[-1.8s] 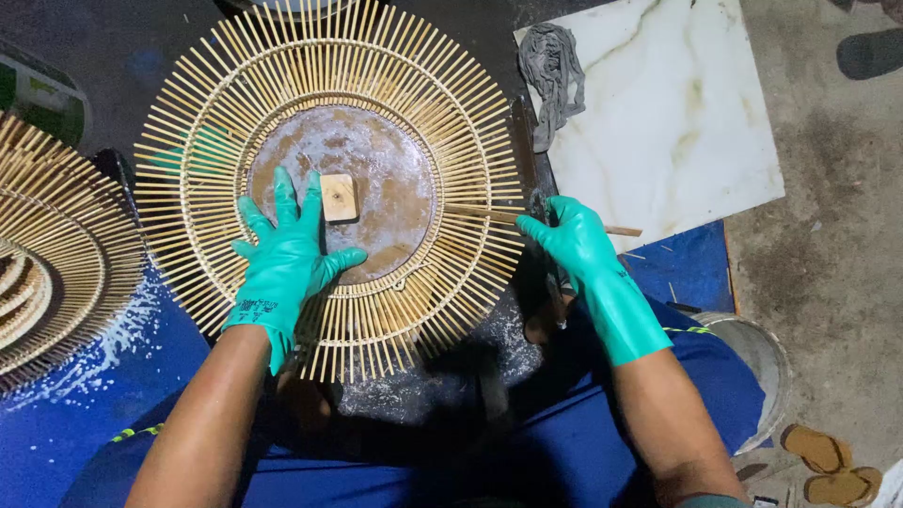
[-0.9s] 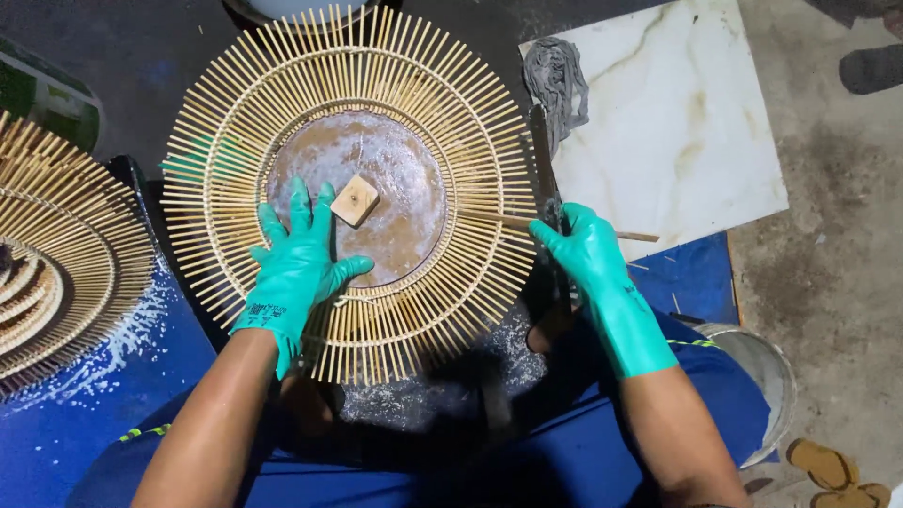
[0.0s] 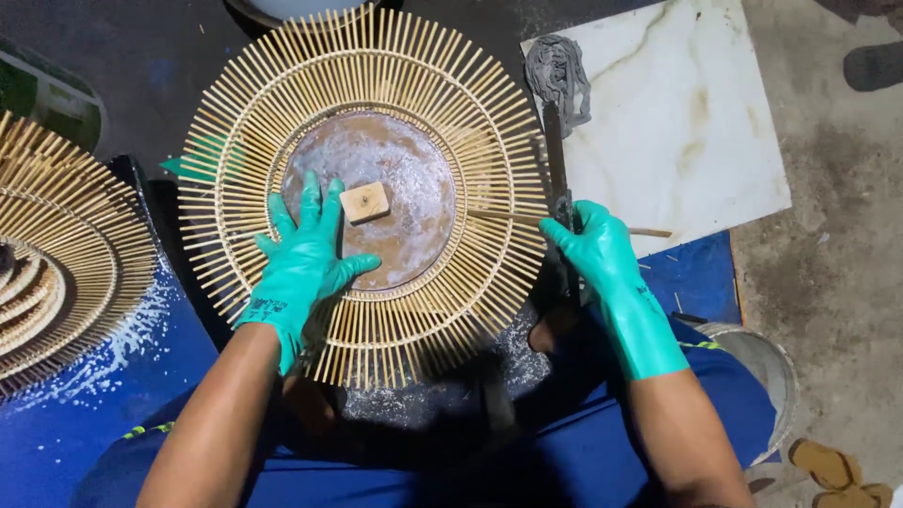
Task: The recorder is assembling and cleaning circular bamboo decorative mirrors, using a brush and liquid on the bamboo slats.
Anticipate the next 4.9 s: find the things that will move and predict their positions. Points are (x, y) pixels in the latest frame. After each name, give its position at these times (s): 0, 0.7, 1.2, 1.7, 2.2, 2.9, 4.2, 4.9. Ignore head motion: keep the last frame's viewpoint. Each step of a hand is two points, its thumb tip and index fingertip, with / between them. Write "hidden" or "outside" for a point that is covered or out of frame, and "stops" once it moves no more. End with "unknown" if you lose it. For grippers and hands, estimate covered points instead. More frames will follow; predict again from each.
round bamboo sunburst frame: (363, 198) (370, 210) (367, 208) (368, 220) (372, 216) (365, 225) (361, 222) (369, 228)
wooden turntable disc with center block: (365, 202) (369, 210) (368, 211) (374, 220) (371, 219) (366, 222) (360, 224) (370, 230)
thin wooden brush stick: (557, 223) (576, 215) (565, 221) (534, 308) (508, 306) (499, 319) (515, 293) (508, 296)
long dark metal knife: (562, 198) (580, 191) (566, 198) (562, 331) (531, 334) (530, 373) (541, 361) (533, 360)
left hand: (375, 270)/(335, 181) (372, 273)/(342, 195) (375, 279)/(345, 191) (388, 279)/(338, 196) (384, 278)/(341, 195) (368, 278)/(336, 193) (382, 277)/(343, 193) (387, 273)/(343, 205)
right hand: (545, 224)/(557, 223) (559, 217)/(574, 217) (550, 226)/(565, 218) (551, 332)/(548, 310) (533, 332)/(543, 306) (523, 340)/(514, 321) (533, 318)/(525, 297) (537, 318)/(534, 309)

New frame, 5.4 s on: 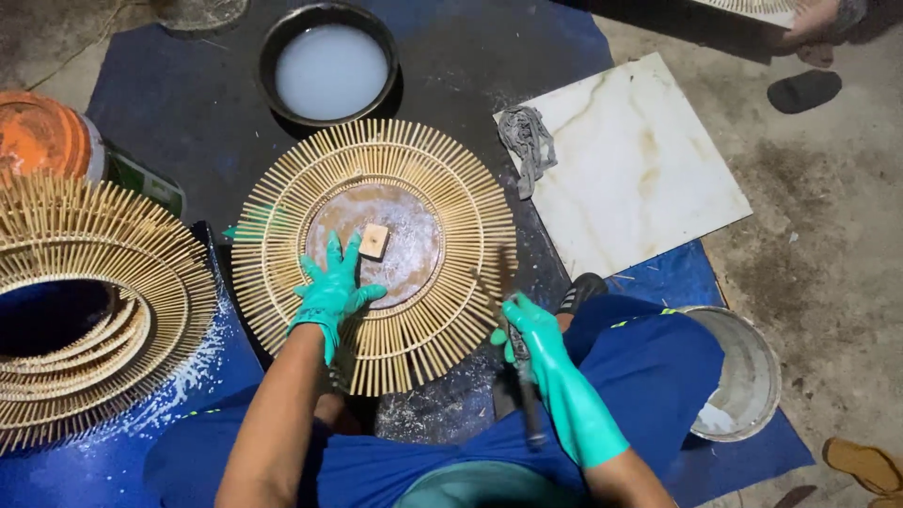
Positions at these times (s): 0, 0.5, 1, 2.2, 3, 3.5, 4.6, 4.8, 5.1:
round bamboo sunburst frame: (374, 254) (374, 253) (340, 246) (321, 152) (272, 185) (352, 226) (356, 228) (357, 232) (364, 233)
wooden turntable disc with center block: (374, 241) (376, 239) (358, 226) (358, 226) (358, 226) (358, 226) (358, 226) (358, 226) (362, 218)
thin wooden brush stick: (497, 308) (491, 289) hidden (702, 320) stops
long dark metal knife: (518, 344) (520, 337) (788, 332) (809, 368) (518, 227) (511, 218) (504, 203) (510, 189) (499, 201)
left hand: (385, 295)/(357, 234) (370, 285)/(353, 251) (382, 357)/(399, 321) (233, 239)/(234, 203) (110, 306)/(99, 294) (236, 295)/(237, 286) (266, 283)/(210, 276) (361, 242)/(322, 191) (399, 211)/(371, 154)
right hand: (515, 303)/(510, 296) (511, 297)/(500, 291) (805, 304)/(808, 307) (896, 347)/(879, 326) (509, 189)/(490, 198) (491, 203)/(491, 206) (487, 210)/(491, 215) (496, 202)/(506, 211) (478, 211)/(490, 213)

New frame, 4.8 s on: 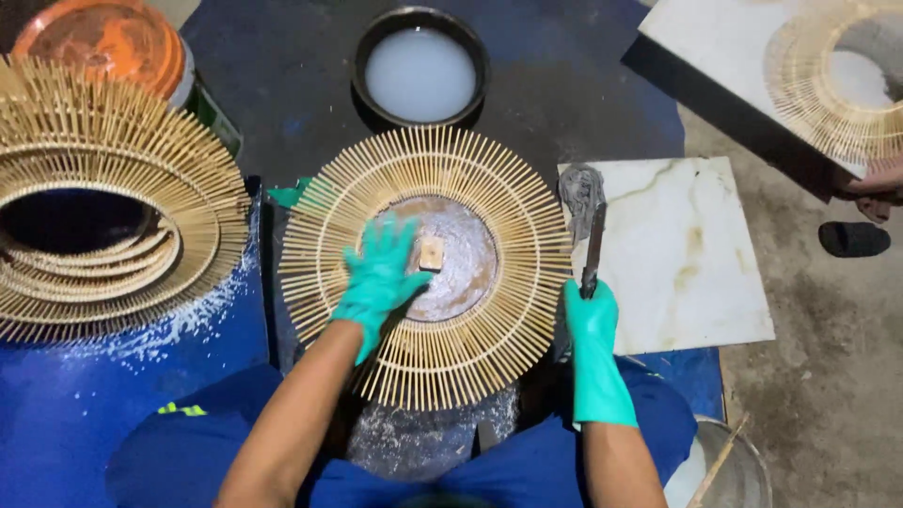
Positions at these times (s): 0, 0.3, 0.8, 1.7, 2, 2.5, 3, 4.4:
round bamboo sunburst frame: (425, 265) (430, 267) (426, 268) (420, 258) (426, 243) (422, 253) (421, 244) (434, 255)
wooden turntable disc with center block: (430, 254) (436, 255) (436, 259) (423, 246) (429, 233) (424, 242) (424, 231) (435, 239)
long dark metal knife: (590, 275) (576, 283) (578, 286) (515, 273) (520, 279) (513, 272) (527, 281) (568, 358)
left hand: (432, 280)/(412, 220) (477, 263)/(467, 198) (475, 263)/(471, 212) (427, 317)/(372, 262) (413, 303)/(378, 235) (426, 312)/(377, 254) (390, 281)/(372, 241) (459, 309)/(423, 258)
right hand: (572, 283)/(578, 294) (553, 286)/(561, 291) (559, 294)/(585, 289) (516, 293)/(516, 258) (529, 310)/(526, 272) (513, 294)/(517, 260) (527, 307)/(533, 272) (564, 327)/(575, 325)

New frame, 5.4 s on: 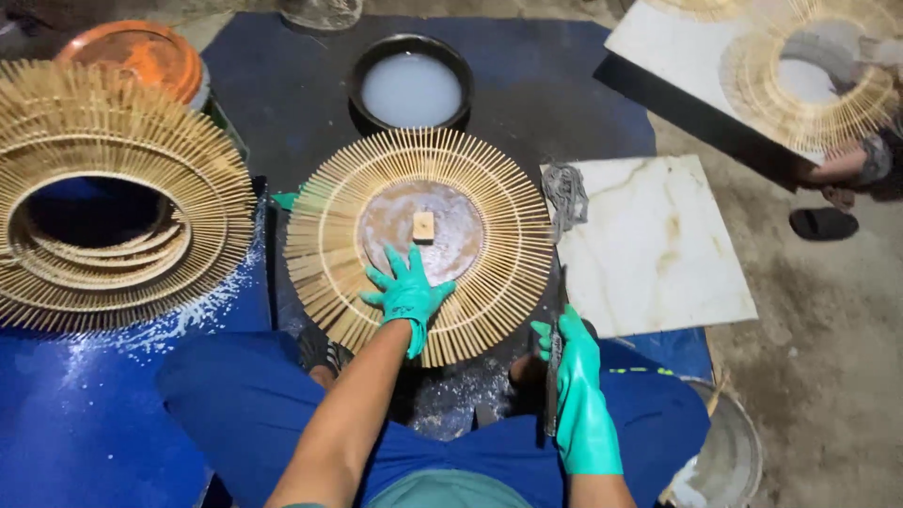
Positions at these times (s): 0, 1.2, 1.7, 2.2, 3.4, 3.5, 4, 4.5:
left hand: (454, 286)/(412, 245) (440, 282)/(406, 240) (440, 282)/(406, 238) (432, 283)/(402, 240) (432, 285)/(398, 235) (430, 287)/(400, 236) (432, 283)/(398, 237) (438, 277)/(391, 238)
right hand: (565, 318)/(562, 303) (555, 323)/(560, 309) (551, 319)/(553, 306) (545, 320)/(548, 307) (554, 315)/(555, 302) (548, 317)/(551, 303) (556, 315)/(559, 303) (536, 318)/(539, 306)

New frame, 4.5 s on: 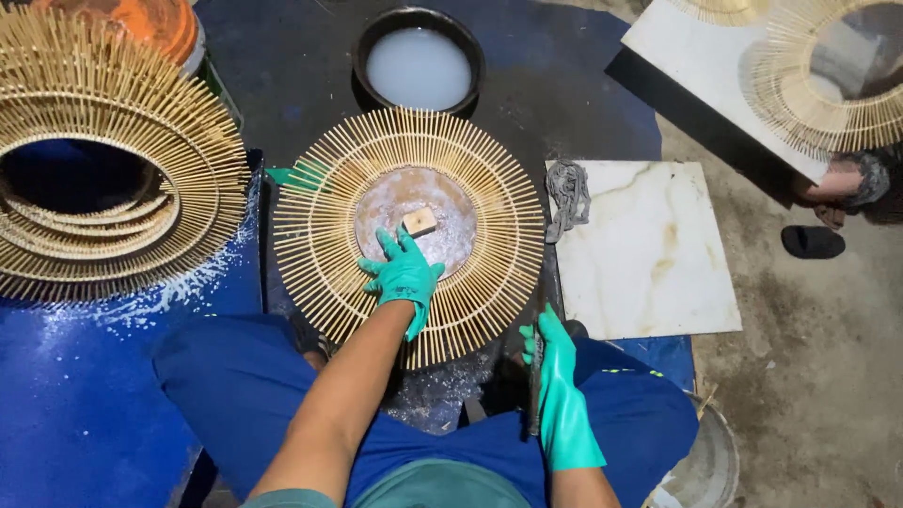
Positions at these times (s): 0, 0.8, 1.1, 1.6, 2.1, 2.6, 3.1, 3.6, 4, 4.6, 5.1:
left hand: (444, 268)/(398, 225) (425, 273)/(399, 221) (435, 269)/(392, 226) (431, 275)/(397, 233) (439, 277)/(404, 231) (440, 278)/(407, 233) (444, 276)/(406, 231) (444, 275)/(403, 228) (440, 277)/(410, 224) (440, 271)/(406, 227) (448, 279)/(410, 229)

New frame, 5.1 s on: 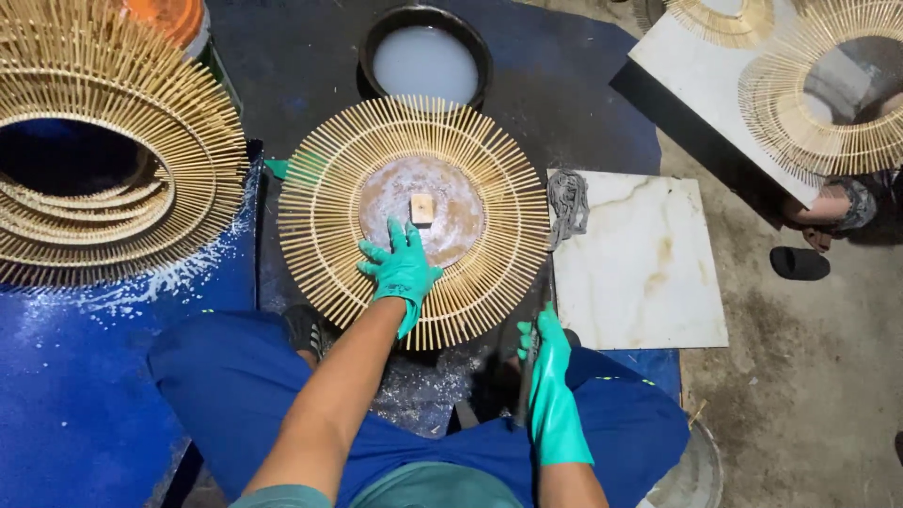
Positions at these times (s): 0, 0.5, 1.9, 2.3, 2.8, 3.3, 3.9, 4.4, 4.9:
long dark metal knife: (532, 346) (533, 349) (537, 341) (536, 342) (537, 345) (531, 365) (534, 366) (532, 350) (534, 353)
right hand: (541, 317)/(542, 304) (540, 315)/(542, 302) (550, 314)/(549, 302) (554, 314)/(547, 307) (544, 313)/(535, 316) (544, 327)/(542, 314) (539, 326)/(533, 320) (548, 325)/(546, 314) (541, 316)/(541, 306)

